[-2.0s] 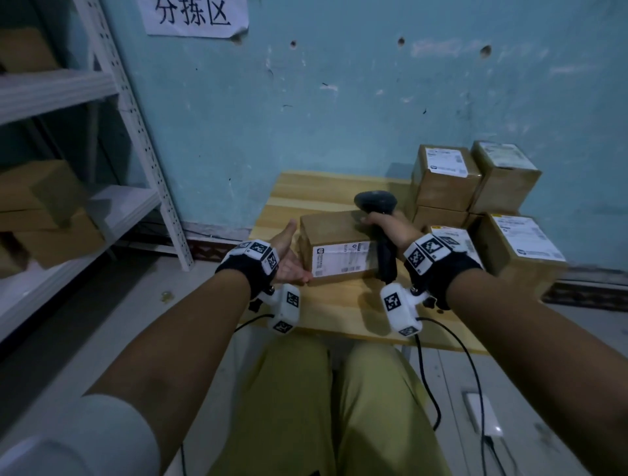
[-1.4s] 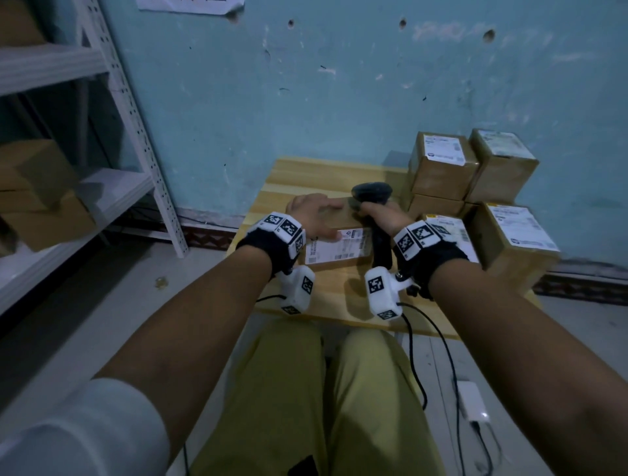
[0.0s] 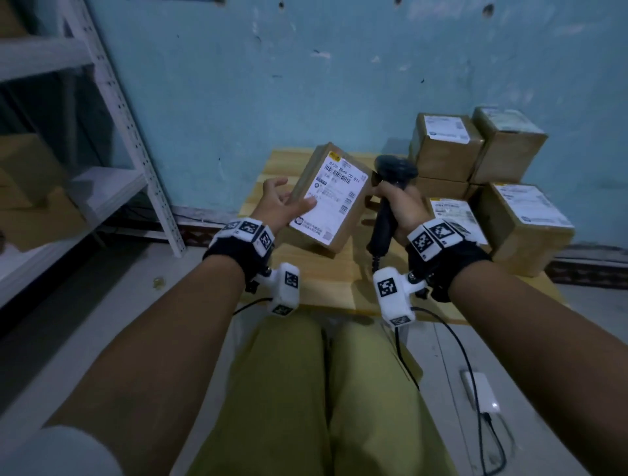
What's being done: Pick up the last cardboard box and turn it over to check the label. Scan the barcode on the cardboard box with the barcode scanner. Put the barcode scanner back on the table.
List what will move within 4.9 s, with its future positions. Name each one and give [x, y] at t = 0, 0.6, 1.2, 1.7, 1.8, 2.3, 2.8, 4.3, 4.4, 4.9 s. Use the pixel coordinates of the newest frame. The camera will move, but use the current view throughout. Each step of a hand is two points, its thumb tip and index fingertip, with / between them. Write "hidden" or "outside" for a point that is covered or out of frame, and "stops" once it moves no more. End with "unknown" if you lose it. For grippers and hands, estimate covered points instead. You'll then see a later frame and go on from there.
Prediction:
cardboard box with white label: [331, 197] [308, 195] [306, 195] [302, 196] [302, 196] [306, 194] [366, 206] [404, 216] stops
black barcode scanner: [389, 204] [361, 213] [348, 228] [343, 232] [343, 233] [350, 228] [404, 222] [313, 211] [306, 214] [298, 232]
left hand: [313, 202]/[285, 183] [309, 218]/[297, 197] [307, 215]/[293, 196] [308, 214]/[293, 204] [310, 216]/[294, 207] [306, 216]/[293, 198] [364, 192]/[360, 213] [330, 214]/[284, 189] [322, 216]/[279, 192] [296, 219]/[290, 217]
right hand: [365, 194]/[369, 194] [342, 207]/[335, 196] [323, 214]/[322, 217] [317, 217]/[325, 230] [315, 217]/[324, 230] [324, 216]/[321, 219] [383, 212]/[383, 206] [304, 236]/[326, 209] [295, 241]/[320, 212] [290, 263]/[316, 252]

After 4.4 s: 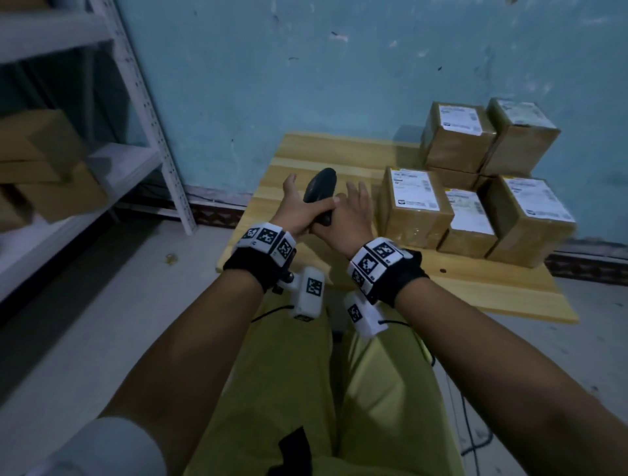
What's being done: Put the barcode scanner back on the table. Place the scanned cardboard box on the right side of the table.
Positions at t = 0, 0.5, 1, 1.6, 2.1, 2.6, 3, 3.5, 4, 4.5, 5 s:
cardboard box with white label: [413, 205] [413, 205] [413, 205] [413, 205] [413, 205] [407, 204] [405, 201] [365, 168] [312, 117] [297, 109] [298, 123]
black barcode scanner: [321, 199] [312, 217] [309, 219] [310, 221] [315, 227] [317, 228] [311, 233] stops
left hand: [336, 202]/[295, 177] [310, 203]/[304, 201] [303, 206]/[300, 206] [301, 209]/[299, 209] [302, 209]/[299, 208] [301, 210]/[299, 211] [284, 189]/[292, 200] [286, 151]/[291, 161] [303, 113]/[298, 130] [286, 103]/[290, 111] [289, 113]/[280, 134]
right hand: [309, 224]/[333, 198] [303, 244]/[327, 235] [309, 245]/[326, 229] [308, 247]/[326, 229] [323, 216]/[339, 206] [382, 203]/[408, 187] [379, 205]/[404, 187] [348, 162]/[371, 147] [319, 116]/[342, 108] [302, 109]/[310, 109] [296, 121]/[322, 117]

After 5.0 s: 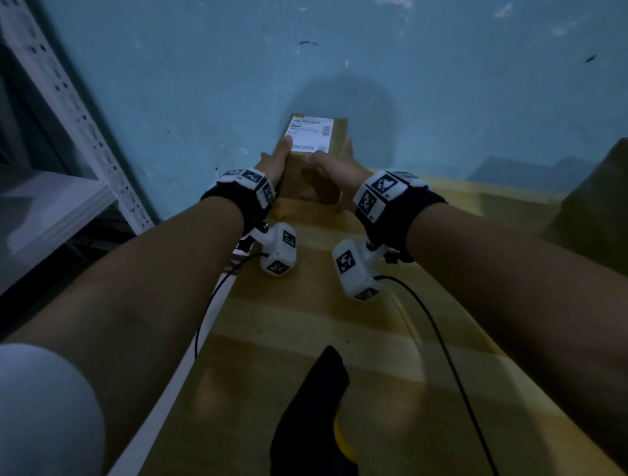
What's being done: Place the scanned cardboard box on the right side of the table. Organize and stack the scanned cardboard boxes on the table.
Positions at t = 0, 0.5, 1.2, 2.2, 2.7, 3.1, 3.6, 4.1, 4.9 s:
cardboard box with white label: [595, 206] [595, 206] [595, 206] [606, 211] [604, 192] [524, 160] [388, 187] [377, 163] [369, 161]
left hand: [297, 138]/[284, 165] [285, 116]/[252, 150] [525, 169]/[519, 196] outside outside outside/[546, 180] [392, 171]/[385, 203] [373, 182]/[354, 180] [282, 165]/[285, 136]
right hand: [308, 159]/[356, 146] [302, 149]/[358, 135] outside outside outside outside [392, 209]/[423, 178] [380, 174]/[420, 161] [379, 176]/[396, 144]

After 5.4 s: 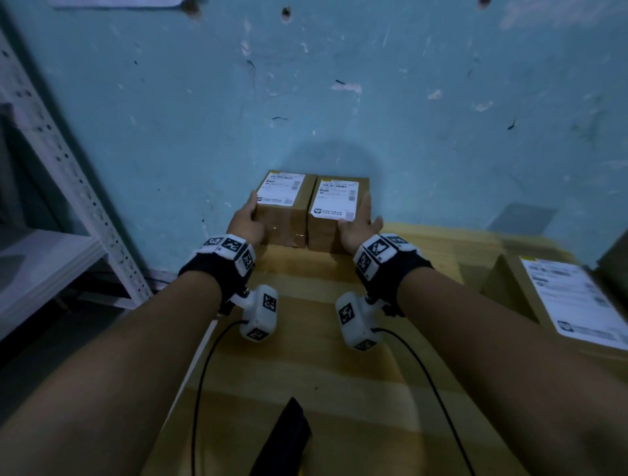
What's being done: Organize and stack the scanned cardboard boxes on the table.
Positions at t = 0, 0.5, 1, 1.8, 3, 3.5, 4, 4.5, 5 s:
cardboard box with greenish label: [617, 260] [617, 260] outside [468, 219] [395, 213] [397, 214] [404, 205] stops
left hand: [261, 226]/[251, 191] [359, 179]/[361, 155] outside [474, 217]/[472, 199] [307, 213]/[315, 196] [310, 209]/[317, 194] [341, 177]/[337, 176] [619, 263]/[601, 257] outside
right hand: [344, 221]/[371, 195] [473, 212]/[509, 176] outside [536, 194]/[543, 227] [410, 200]/[412, 205] [412, 202]/[416, 203] [444, 184]/[468, 206] outside outside

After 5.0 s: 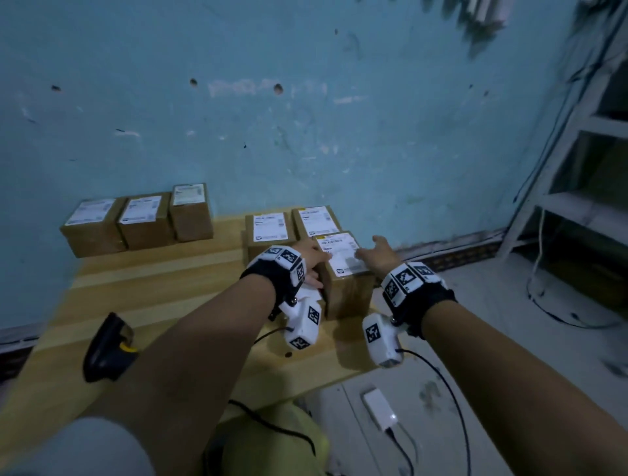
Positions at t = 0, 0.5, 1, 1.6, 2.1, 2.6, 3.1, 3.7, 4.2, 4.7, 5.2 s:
large cardboard box with white label: [344, 272] [341, 250] [249, 229] [125, 239] [82, 208] [81, 184] [82, 192] stops
left hand: [331, 261]/[324, 258] [337, 251]/[328, 245] [238, 218]/[235, 219] [108, 246]/[100, 224] [57, 208]/[52, 187] [57, 181]/[58, 176] [51, 191]/[69, 198] [65, 205]/[78, 215] [77, 215]/[79, 216] [76, 220]/[81, 221] [77, 224]/[77, 225]
right hand: [355, 254]/[373, 242] [335, 250]/[345, 244] [227, 208]/[258, 209] [99, 251]/[119, 219] [66, 216]/[89, 191] [73, 193]/[95, 168] [76, 203]/[98, 184] [91, 213]/[111, 193] [169, 204]/[200, 185] [169, 206]/[206, 196] [169, 205]/[206, 193]

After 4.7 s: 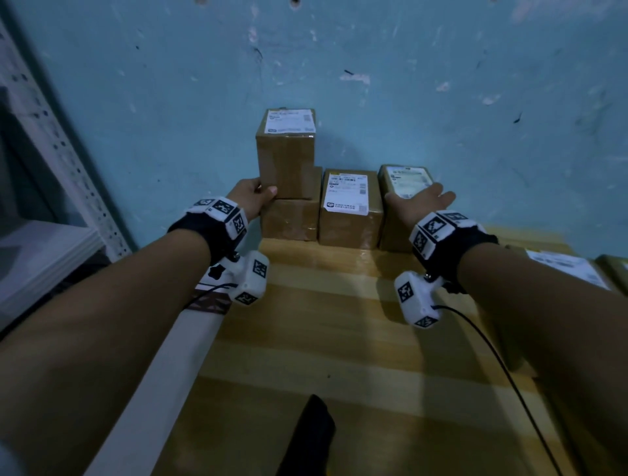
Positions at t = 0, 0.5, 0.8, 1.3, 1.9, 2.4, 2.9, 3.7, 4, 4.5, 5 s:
cardboard box with greenish label: [405, 204] [406, 204] [417, 199] stops
small flat cardboard box with white label: outside outside outside outside outside outside [461, 258] [341, 167] [337, 169] [337, 172] [346, 171]
left hand: [274, 190]/[274, 191] [272, 196]/[269, 196] [283, 185]/[237, 164] [489, 250]/[491, 236] outside outside [384, 271]/[406, 280] [245, 139]/[272, 162] unknown
right hand: [385, 195]/[435, 190] [387, 195]/[439, 187] [415, 197]/[476, 182] outside outside outside [490, 248]/[486, 262] [358, 156]/[366, 174] [363, 159]/[360, 175] [358, 161]/[359, 176] [427, 144]/[410, 178]

